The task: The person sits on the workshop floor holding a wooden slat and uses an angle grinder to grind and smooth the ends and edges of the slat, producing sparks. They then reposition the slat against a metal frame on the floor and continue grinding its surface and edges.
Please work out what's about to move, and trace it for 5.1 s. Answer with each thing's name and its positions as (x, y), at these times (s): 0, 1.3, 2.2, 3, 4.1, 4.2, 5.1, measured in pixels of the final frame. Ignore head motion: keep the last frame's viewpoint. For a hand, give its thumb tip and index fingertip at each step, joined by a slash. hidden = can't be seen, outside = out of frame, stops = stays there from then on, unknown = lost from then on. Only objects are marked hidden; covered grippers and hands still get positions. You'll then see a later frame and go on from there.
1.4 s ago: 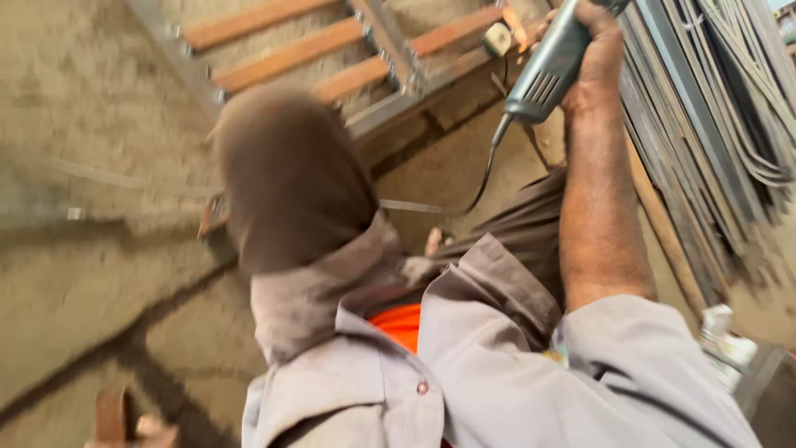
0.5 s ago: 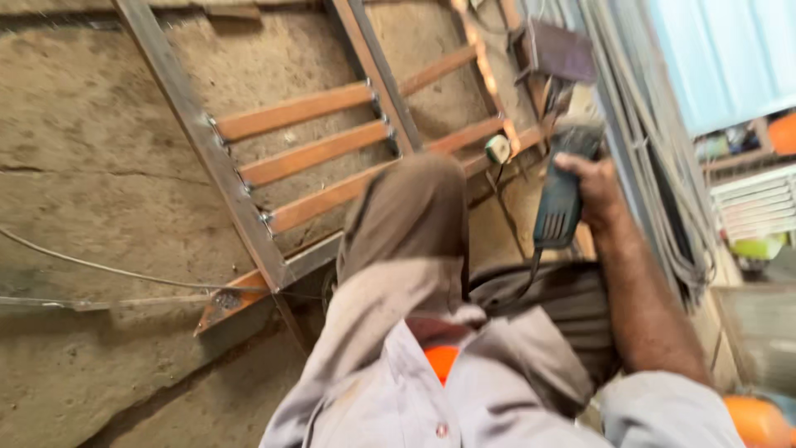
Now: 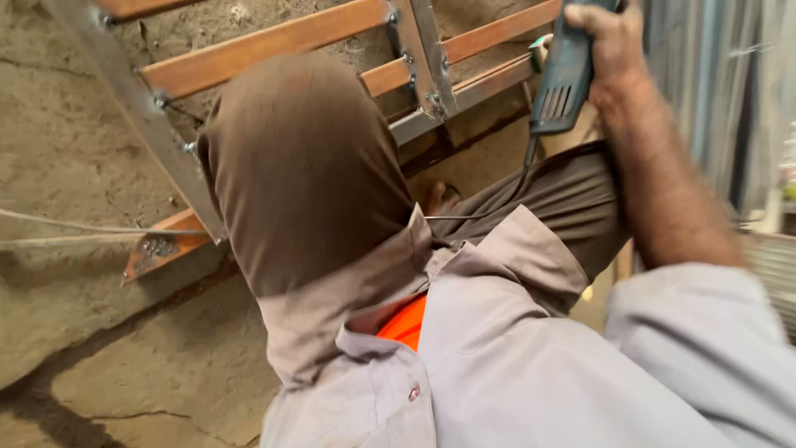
blue-grey angle grinder: (575, 50) (620, 106) (608, 101) (609, 98) (600, 93) (601, 94) (610, 94)
left hand: (120, 404)/(53, 428) outside outside outside (460, 6)/outside (462, 4)/outside outside
right hand: (572, 15)/(573, 7) (630, 86)/(608, 81) (611, 89)/(603, 78) (612, 86)/(600, 78) (604, 80)/(589, 79) (605, 82)/(589, 79) (611, 82)/(594, 80)

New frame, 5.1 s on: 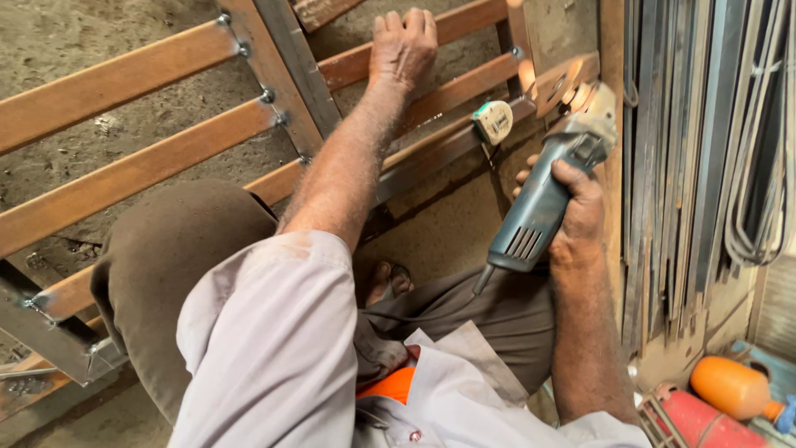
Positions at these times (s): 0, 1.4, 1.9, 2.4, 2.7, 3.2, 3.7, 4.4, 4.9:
blue-grey angle grinder: (560, 174) (556, 186) (564, 185) (557, 203) (584, 265) (572, 375) (487, 349) (424, 326) (407, 327)
short reddish-brown slat: (413, 41) (394, 40) (399, 31) (333, 85) (345, 136) (321, 151) (349, 169) (342, 167) (342, 167)
left hand: (422, 40)/(417, 23) (402, 48)/(397, 24) (412, 48)/(417, 46) (322, 101)/(339, 92) (335, 144)/(355, 139) (337, 169)/(343, 156) (346, 204)/(361, 183) (408, 354)/(380, 344) (421, 342)/(402, 337)
right hand: (558, 164)/(544, 154) (566, 168)/(546, 165) (572, 168)/(551, 162) (576, 176)/(554, 164) (599, 247)/(584, 228) (578, 361)/(583, 336) (488, 325)/(496, 318) (430, 314)/(424, 302) (410, 316)/(400, 312)

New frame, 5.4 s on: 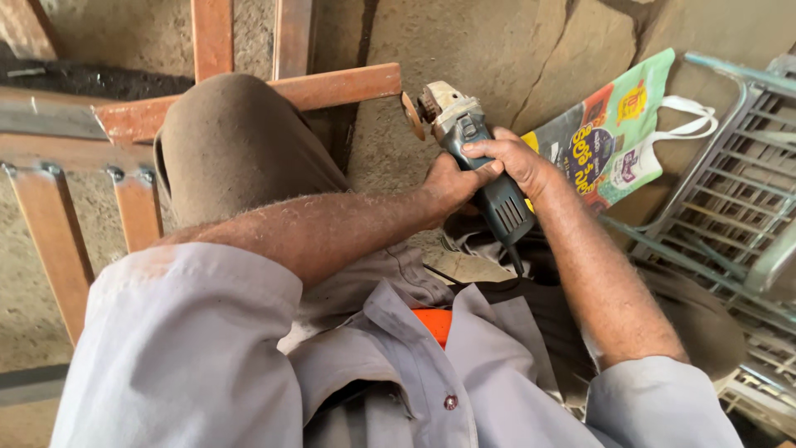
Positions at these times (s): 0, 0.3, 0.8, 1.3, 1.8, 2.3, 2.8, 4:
blue-grey angle grinder: (475, 154) (479, 150) (479, 147) (473, 154) (475, 149) (476, 145) (480, 141) (478, 134)
left hand: (501, 165)/(483, 162) (506, 162)/(491, 152) (512, 156)/(496, 147) (511, 147)/(487, 150) (502, 148)/(483, 152) (493, 159)/(476, 158) (498, 155)/(478, 156) (501, 153)/(476, 149)
right hand: (467, 145)/(456, 145) (471, 142)/(461, 136) (471, 138)/(460, 133) (453, 142)/(453, 143) (452, 131)/(449, 133) (453, 120)/(444, 116) (457, 117)/(449, 115) (457, 114)/(445, 108)

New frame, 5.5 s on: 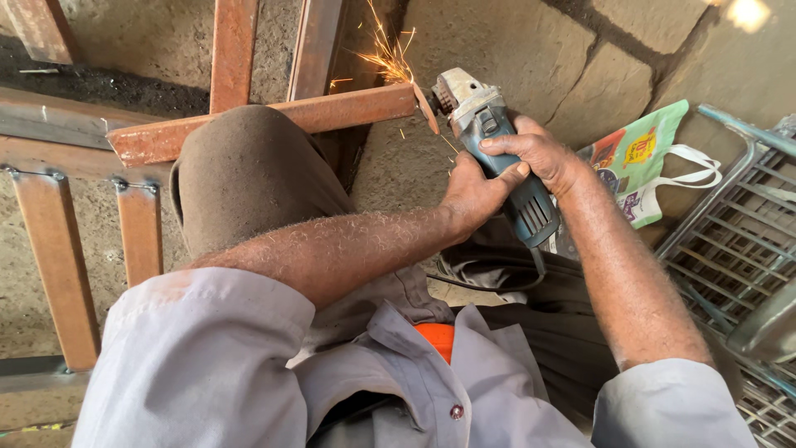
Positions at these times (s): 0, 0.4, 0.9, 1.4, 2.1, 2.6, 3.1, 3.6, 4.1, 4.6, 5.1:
blue-grey angle grinder: (494, 149) (494, 144) (496, 145) (494, 148) (497, 148) (498, 168) (495, 161) (495, 152) (495, 146) (491, 156) (478, 170)
left hand: (525, 169)/(485, 160) (528, 166)/(485, 156) (527, 168)/(482, 156) (527, 170)/(484, 160) (530, 172)/(489, 155) (528, 196)/(487, 182) (528, 187)/(489, 171) (529, 179)/(482, 166) (530, 171)/(482, 162) (524, 173)/(489, 168) (501, 182)/(481, 178)
right hand: (477, 139)/(462, 118) (475, 133)/(459, 107) (475, 134)/(462, 110) (473, 137)/(460, 113) (473, 139)/(463, 115) (491, 170)/(480, 145) (492, 161)/(481, 139) (485, 151)/(474, 127) (470, 139)/(458, 112) (481, 151)/(466, 138) (465, 158)/(452, 144)

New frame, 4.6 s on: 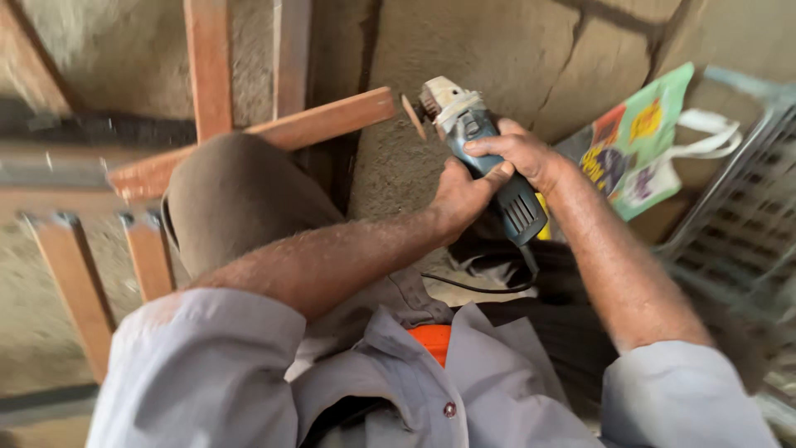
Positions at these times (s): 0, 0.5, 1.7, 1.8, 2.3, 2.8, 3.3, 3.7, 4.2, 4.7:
blue-grey angle grinder: (480, 149) (468, 164) (480, 131) (483, 132) (489, 141) (485, 138) (494, 144) (486, 138) (487, 140) (486, 146)
left hand: (513, 162)/(481, 160) (491, 174)/(473, 171) (523, 154)/(473, 151) (526, 155)/(474, 150) (531, 167)/(481, 160) (532, 164)/(480, 158) (537, 174)/(487, 161) (530, 169)/(481, 161) (530, 169)/(481, 161) (531, 175)/(482, 167)
right hand: (468, 145)/(453, 133) (451, 154)/(440, 141) (456, 128)/(444, 104) (461, 130)/(448, 104) (472, 142)/(457, 119) (461, 139)/(448, 113) (472, 145)/(467, 119) (472, 144)/(469, 123) (471, 145)/(466, 122) (466, 151)/(462, 125)

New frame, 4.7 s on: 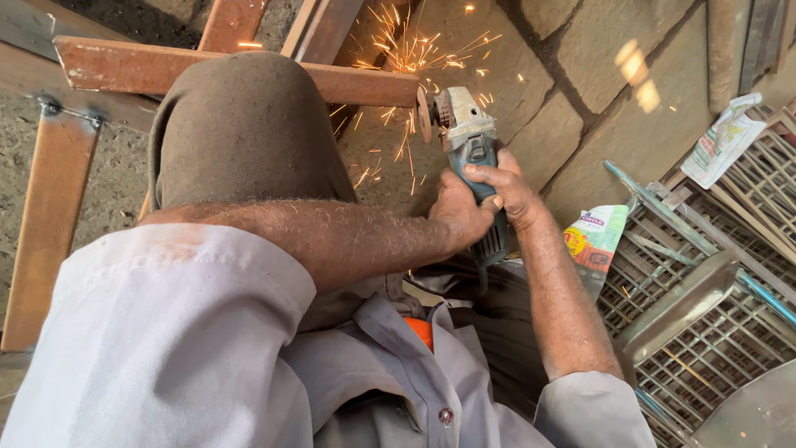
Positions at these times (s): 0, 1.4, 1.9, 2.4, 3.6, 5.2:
blue-grey angle grinder: (473, 164) (469, 171) (472, 166) (474, 152) (602, 82) (625, 54)
short reddish-brown slat: (239, 76) (239, 76) (239, 76) (239, 76) (242, 37) outside
left hand: (500, 202)/(454, 182) (497, 209)/(453, 188) (498, 205)/(453, 183) (499, 189)/(456, 168) (272, 42)/(261, 23) outside
right hand: (467, 163)/(460, 138) (468, 174)/(460, 149) (470, 171)/(461, 148) (471, 154)/(462, 139) outside (643, 28)/(593, 25)

